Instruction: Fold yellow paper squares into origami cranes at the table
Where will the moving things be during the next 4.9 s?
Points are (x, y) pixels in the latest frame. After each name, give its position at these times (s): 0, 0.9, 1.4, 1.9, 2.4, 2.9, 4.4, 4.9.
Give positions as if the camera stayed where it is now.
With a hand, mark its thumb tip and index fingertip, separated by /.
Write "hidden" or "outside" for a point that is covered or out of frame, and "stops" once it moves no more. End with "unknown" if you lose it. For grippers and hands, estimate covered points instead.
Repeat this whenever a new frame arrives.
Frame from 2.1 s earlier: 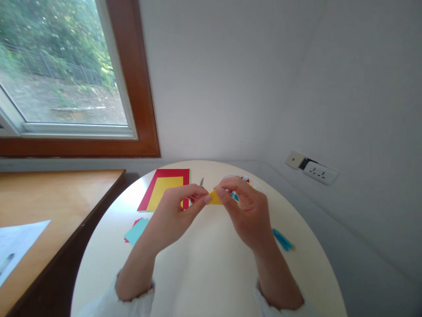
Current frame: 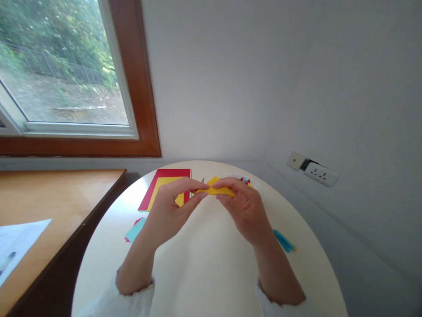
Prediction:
right hand: (217, 192)/(212, 189) (214, 194)/(211, 191) (217, 188)/(216, 189) (220, 186)/(219, 187) (223, 187)/(221, 187) (220, 186)/(219, 186) (217, 191)/(216, 190) (216, 190)/(216, 190)

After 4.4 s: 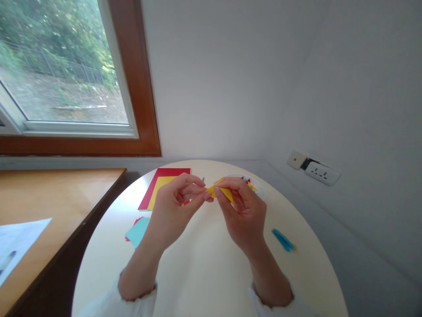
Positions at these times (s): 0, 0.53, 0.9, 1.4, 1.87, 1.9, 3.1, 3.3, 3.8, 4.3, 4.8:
folded yellow origami paper: (218, 190) (219, 190) (218, 191) (216, 191) (208, 183) (208, 183) (199, 186) (200, 187) (198, 187) (196, 191) (194, 191)
left hand: (210, 193)/(204, 190) (211, 194)/(205, 193) (210, 194)/(206, 194) (211, 194)/(205, 192) (201, 187)/(195, 188) (201, 187)/(195, 188) (201, 188)/(204, 185) (197, 190)/(204, 190) (197, 190)/(202, 191) (202, 194)/(206, 195) (203, 191)/(204, 194)
right hand: (217, 190)/(216, 189) (217, 189)/(216, 190) (217, 190)/(216, 190) (214, 190)/(213, 191) (215, 189)/(213, 186) (215, 189)/(213, 186) (211, 191)/(205, 185) (212, 191)/(205, 185) (213, 191)/(207, 190) (209, 196)/(206, 193) (210, 194)/(207, 193)

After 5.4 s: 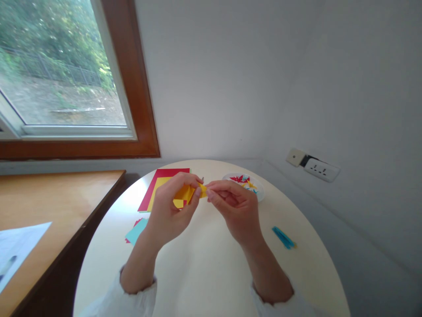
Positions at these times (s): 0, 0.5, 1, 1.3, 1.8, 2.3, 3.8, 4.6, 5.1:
folded yellow origami paper: (190, 192) (191, 194) (191, 195) (191, 195) (192, 195) (191, 195) (192, 194) (209, 180) (212, 181)
right hand: (207, 192)/(207, 192) (208, 192)/(209, 193) (209, 194)/(211, 199) (210, 196)/(211, 201) (210, 196)/(211, 200) (210, 196)/(212, 198) (214, 192)/(214, 184) (219, 189)/(218, 180) (218, 189)/(217, 184)

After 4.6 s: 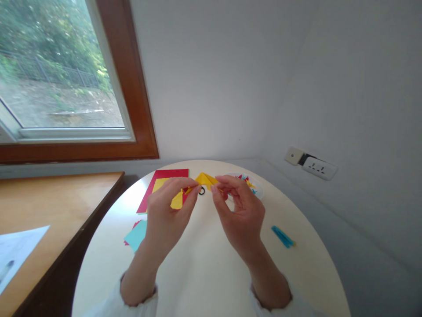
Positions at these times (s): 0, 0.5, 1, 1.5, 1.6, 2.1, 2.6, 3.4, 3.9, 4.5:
folded yellow origami paper: (204, 180) (208, 181) (209, 182) (210, 181) (208, 181) (211, 218) (207, 229) (207, 228) (212, 234) (213, 239)
left hand: (196, 187)/(198, 189) (200, 190)/(201, 190) (204, 190)/(195, 180) (202, 187)/(197, 181) (201, 187)/(196, 182) (207, 223)/(201, 217) (204, 237)/(201, 229) (203, 237)/(201, 229) (202, 244)/(206, 232) (206, 247)/(206, 230)
right hand: (215, 188)/(214, 180) (214, 189)/(213, 184) (213, 188)/(210, 188) (211, 191)/(201, 189) (210, 192)/(200, 189) (213, 229)/(202, 222) (209, 239)/(200, 234) (211, 240)/(199, 235) (214, 235)/(213, 229) (215, 233)/(215, 237)

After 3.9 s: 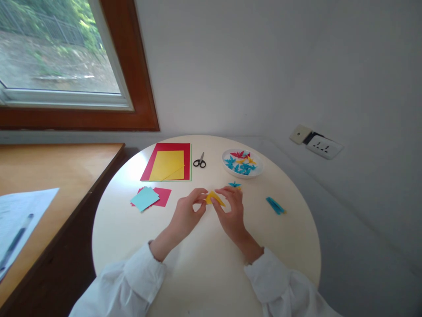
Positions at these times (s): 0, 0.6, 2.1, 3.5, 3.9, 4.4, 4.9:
folded yellow origami paper: (213, 197) (214, 201) (209, 202) stops
left hand: (203, 205)/(208, 195) (207, 208)/(208, 193) (210, 203)/(206, 201) (207, 199)/(203, 203) (209, 200)/(207, 204) stops
right hand: (215, 198)/(215, 193) (216, 196)/(216, 200) (211, 200)/(212, 200) (211, 200)/(211, 198) (212, 199)/(212, 201) (211, 199)/(212, 202) (206, 203)/(207, 204)

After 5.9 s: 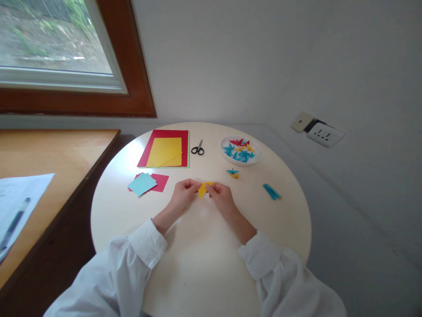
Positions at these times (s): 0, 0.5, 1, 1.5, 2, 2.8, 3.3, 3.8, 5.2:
folded yellow origami paper: (205, 188) (209, 187) (201, 176) (194, 170) (196, 170) (207, 185) (206, 186) (206, 186) (202, 186)
left hand: (203, 183)/(200, 189) (205, 188)/(202, 194) (198, 180)/(199, 180) (193, 177)/(193, 178) (193, 177)/(194, 177) (202, 184)/(197, 190) (202, 184)/(197, 191) (202, 181)/(197, 194) (202, 181)/(200, 188)
right hand: (205, 184)/(207, 193) (211, 180)/(214, 192) (213, 179)/(212, 190) (213, 180)/(212, 190) (212, 180)/(212, 190) (211, 180)/(208, 194) stops

